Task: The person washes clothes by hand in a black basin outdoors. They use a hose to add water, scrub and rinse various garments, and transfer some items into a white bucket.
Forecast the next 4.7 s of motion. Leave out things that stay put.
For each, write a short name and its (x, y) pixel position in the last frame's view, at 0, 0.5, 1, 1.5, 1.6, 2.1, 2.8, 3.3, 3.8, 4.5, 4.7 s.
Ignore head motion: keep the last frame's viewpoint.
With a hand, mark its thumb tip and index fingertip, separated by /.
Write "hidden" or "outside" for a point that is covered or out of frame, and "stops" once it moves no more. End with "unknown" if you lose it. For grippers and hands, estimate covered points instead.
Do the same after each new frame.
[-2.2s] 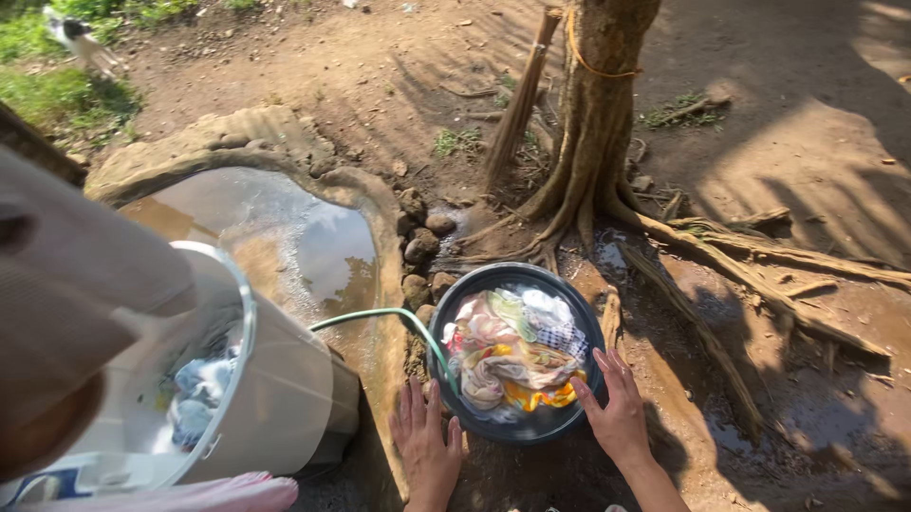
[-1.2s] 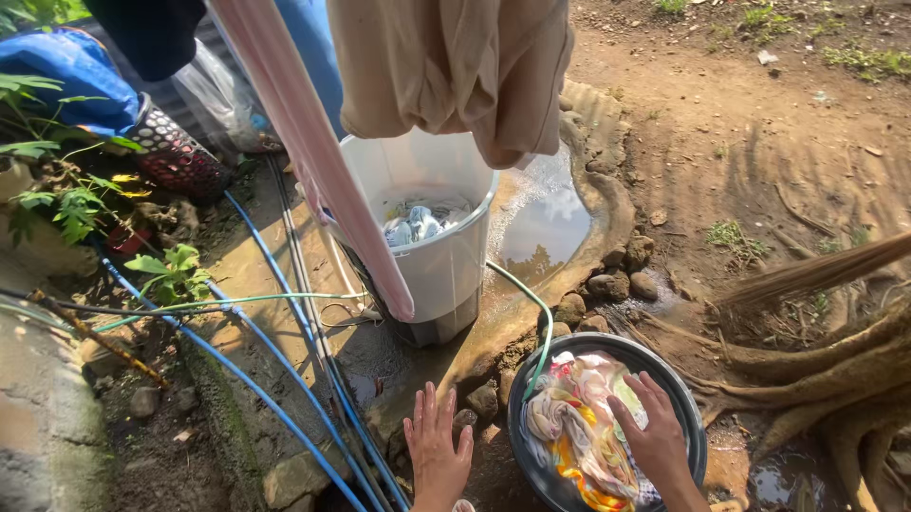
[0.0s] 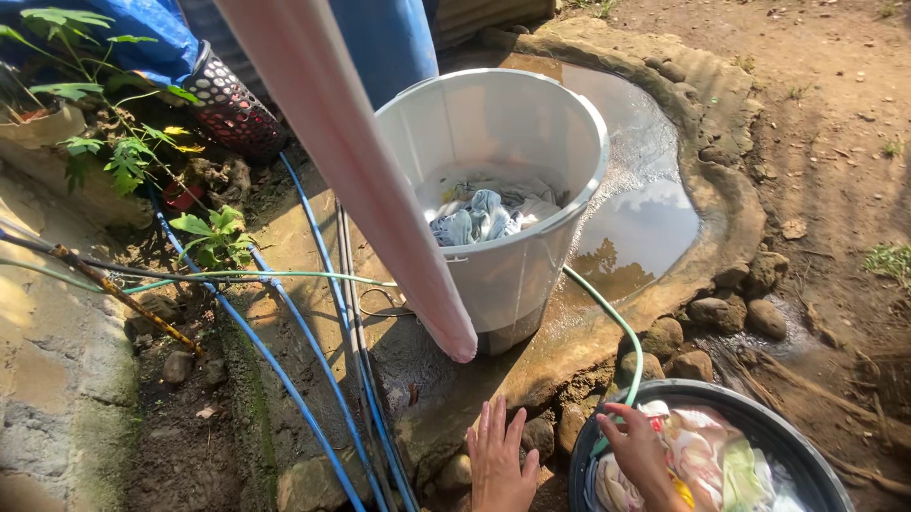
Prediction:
green garden hose: (632, 336) (632, 336) (632, 336) (630, 300) (631, 298) (639, 251) (543, 170) stops
left hand: (533, 457)/(519, 409) (524, 404)/(514, 364) (537, 381)/(526, 347) (536, 353)/(526, 326) (538, 351)/(528, 325) (557, 273)/(557, 243) (502, 215)/(480, 199) (501, 222)/(483, 217) (499, 225)/(487, 226) (498, 228)/(480, 213) unknown
right hand: (600, 418)/(608, 409) (580, 382)/(586, 371) (599, 403)/(597, 382) (622, 390)/(624, 393) (614, 399)/(611, 383) (664, 285)/(658, 275) (542, 182)/(536, 176) (541, 185)/(539, 182) (540, 184)/(543, 188) stops

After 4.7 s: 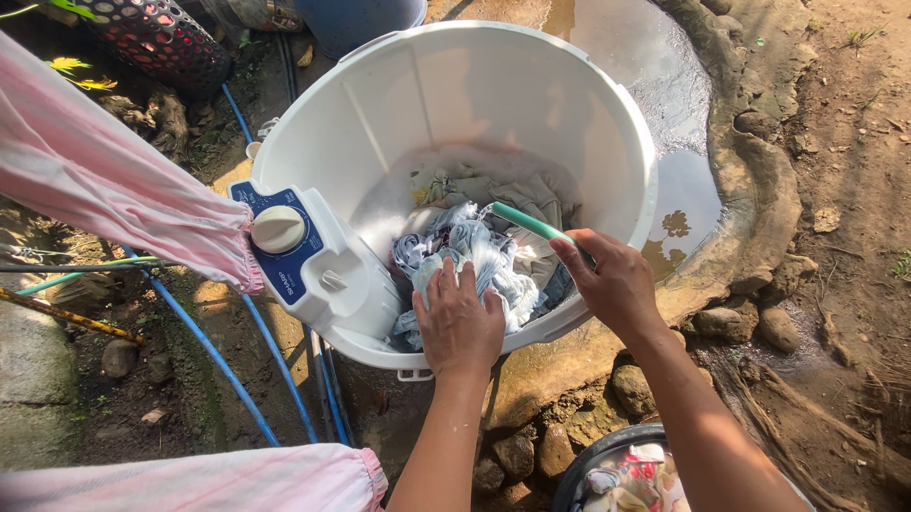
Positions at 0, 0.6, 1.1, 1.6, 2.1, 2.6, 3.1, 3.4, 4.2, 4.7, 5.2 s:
green garden hose: (549, 233) (554, 232) (556, 232) (556, 235) (558, 233) (650, 321) (747, 375) (743, 378) (662, 375) (662, 361) (634, 379)
right hand: (556, 244)/(562, 242) (561, 244)/(570, 252) (562, 245)/(574, 257) (562, 247)/(575, 260) (565, 246)/(575, 256) (666, 343)/(655, 330) (680, 479)/(686, 457) (691, 498)/(698, 490) (615, 485)/(615, 485) (605, 479)/(596, 460) (592, 489)/(592, 476)

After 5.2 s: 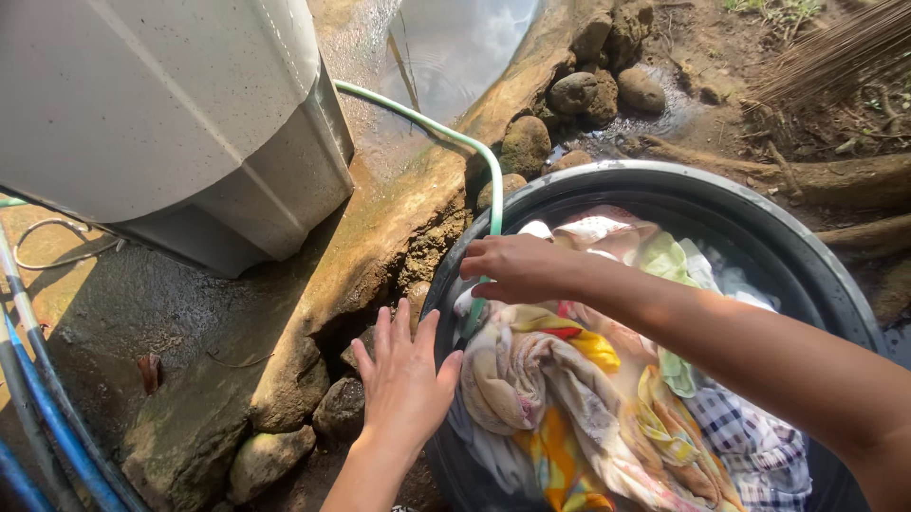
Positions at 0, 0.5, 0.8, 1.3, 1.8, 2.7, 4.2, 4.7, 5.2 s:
light green cloth: (668, 270) (668, 270) (668, 270) (668, 270) (668, 270) (639, 313) (538, 380) (595, 390) (532, 352)
left hand: (460, 353)/(430, 305) (453, 363)/(418, 321) (450, 361)/(419, 313) (466, 362)/(448, 317) (467, 364)/(448, 314) (513, 414)/(501, 351) (517, 425)/(512, 391) (562, 338)/(580, 344) (518, 367)/(539, 359)
right hand: (477, 293)/(472, 277) (587, 166)/(590, 152) (607, 177)/(632, 146) (614, 190)/(638, 175) (598, 256)/(620, 217) (610, 339)/(615, 335) (554, 419)/(550, 357) (623, 398)/(575, 376) (471, 394)/(491, 406)

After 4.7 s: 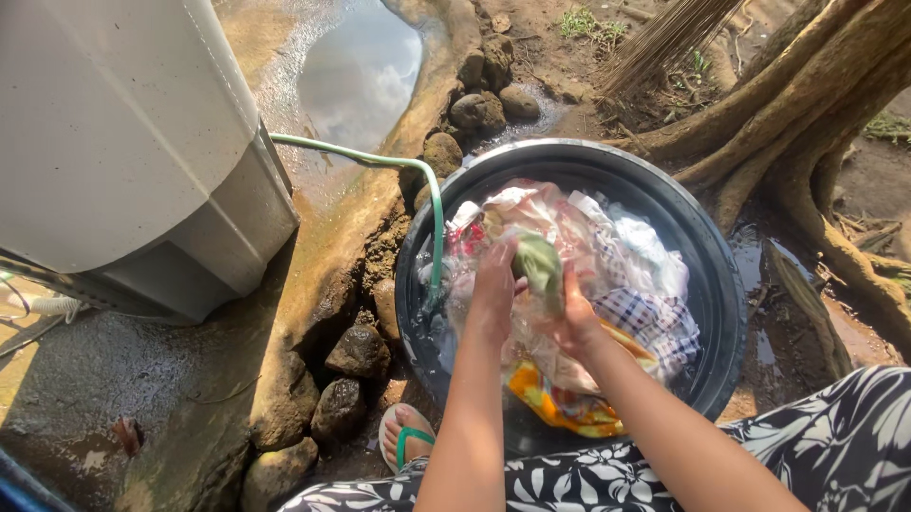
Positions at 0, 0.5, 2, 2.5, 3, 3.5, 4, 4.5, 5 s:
light green cloth: (538, 270) (488, 265) (499, 290) (494, 299) (525, 297) (509, 312) (491, 299) (512, 299) (506, 306)
left hand: (506, 236)/(519, 243) (483, 294)/(496, 286) (467, 270)/(461, 257) (481, 276)/(497, 270) (491, 303)/(486, 283) (492, 338)/(487, 328) (473, 276)/(492, 272) (514, 296)/(526, 303) (488, 322)/(489, 299)
right hand: (555, 260)/(523, 266) (459, 274)/(474, 287) (524, 295)/(527, 294) (487, 289)/(504, 299) (557, 267)/(562, 259) (535, 325)/(527, 279) (493, 287)/(499, 289) (517, 279)/(531, 285) (531, 296)/(526, 269)

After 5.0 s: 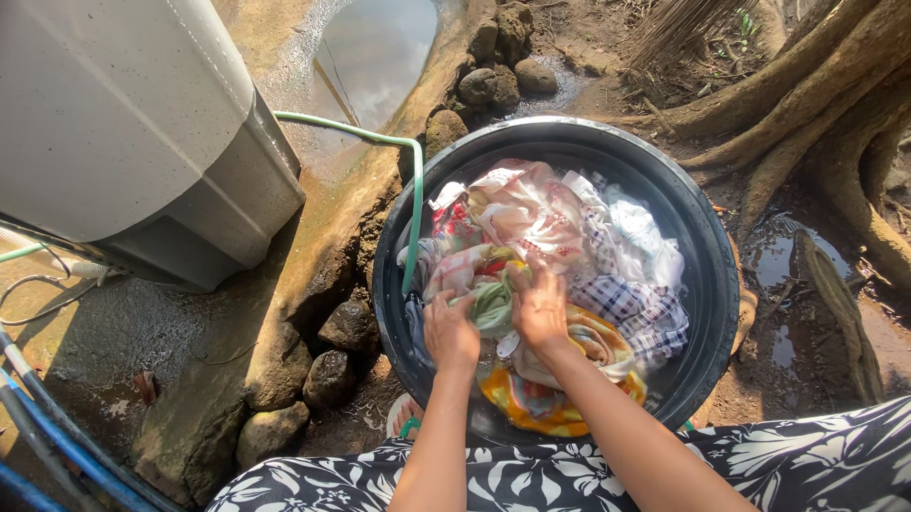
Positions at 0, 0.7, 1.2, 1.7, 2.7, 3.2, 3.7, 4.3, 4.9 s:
light green cloth: (492, 303) (498, 326) (482, 271) (484, 285) (475, 293) (452, 284) (503, 288) (451, 288) (469, 302)
left hand: (468, 318)/(472, 295) (473, 342)/(476, 317) (438, 244)/(438, 257) (418, 258)/(411, 279) (455, 275)/(460, 264) (447, 286)/(457, 283) (491, 292)/(488, 300) (454, 319)/(448, 312) (449, 279)/(448, 286)
right hand: (516, 296)/(513, 267) (521, 333)/(506, 291) (521, 278)/(513, 279) (529, 256)/(525, 269) (490, 312)/(490, 273) (456, 275)/(448, 283) (512, 259)/(521, 273) (480, 330)/(465, 299) (470, 335)/(477, 293)

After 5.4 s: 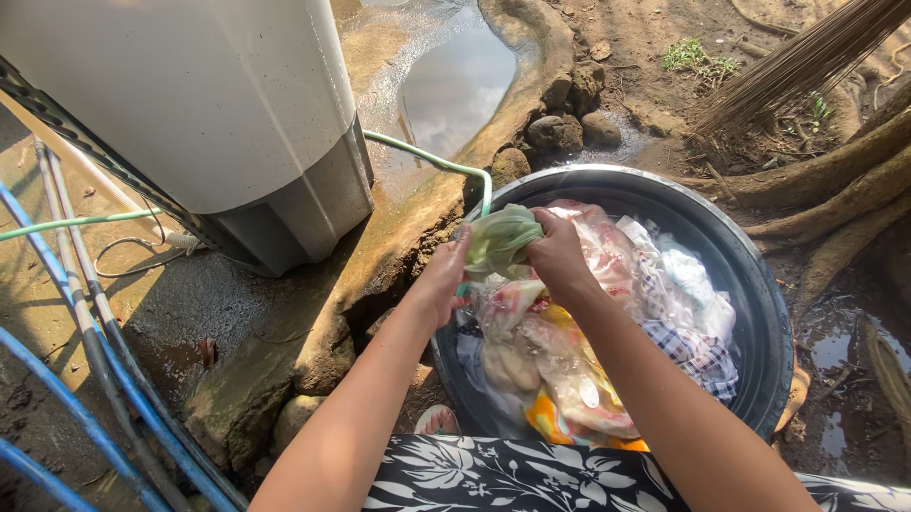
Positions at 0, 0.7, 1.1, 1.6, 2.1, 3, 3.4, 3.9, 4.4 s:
light green cloth: (500, 239) (514, 233) (508, 237) (505, 216) (449, 190) outside hidden hidden hidden
left hand: (464, 226)/(481, 248) (494, 227)/(492, 241) (490, 228)/(508, 254) (503, 234)/(518, 251) (396, 181)/(426, 206) (171, 5)/outside (265, 43)/outside (448, 232)/(428, 204) (465, 240)/(451, 220)
right hand: (514, 241)/(508, 225) (520, 211)/(518, 204) (534, 172)/(517, 209) (493, 169)/(498, 204) (463, 192)/(458, 179) outside outside (482, 246)/(479, 248) (498, 365)/(495, 347)

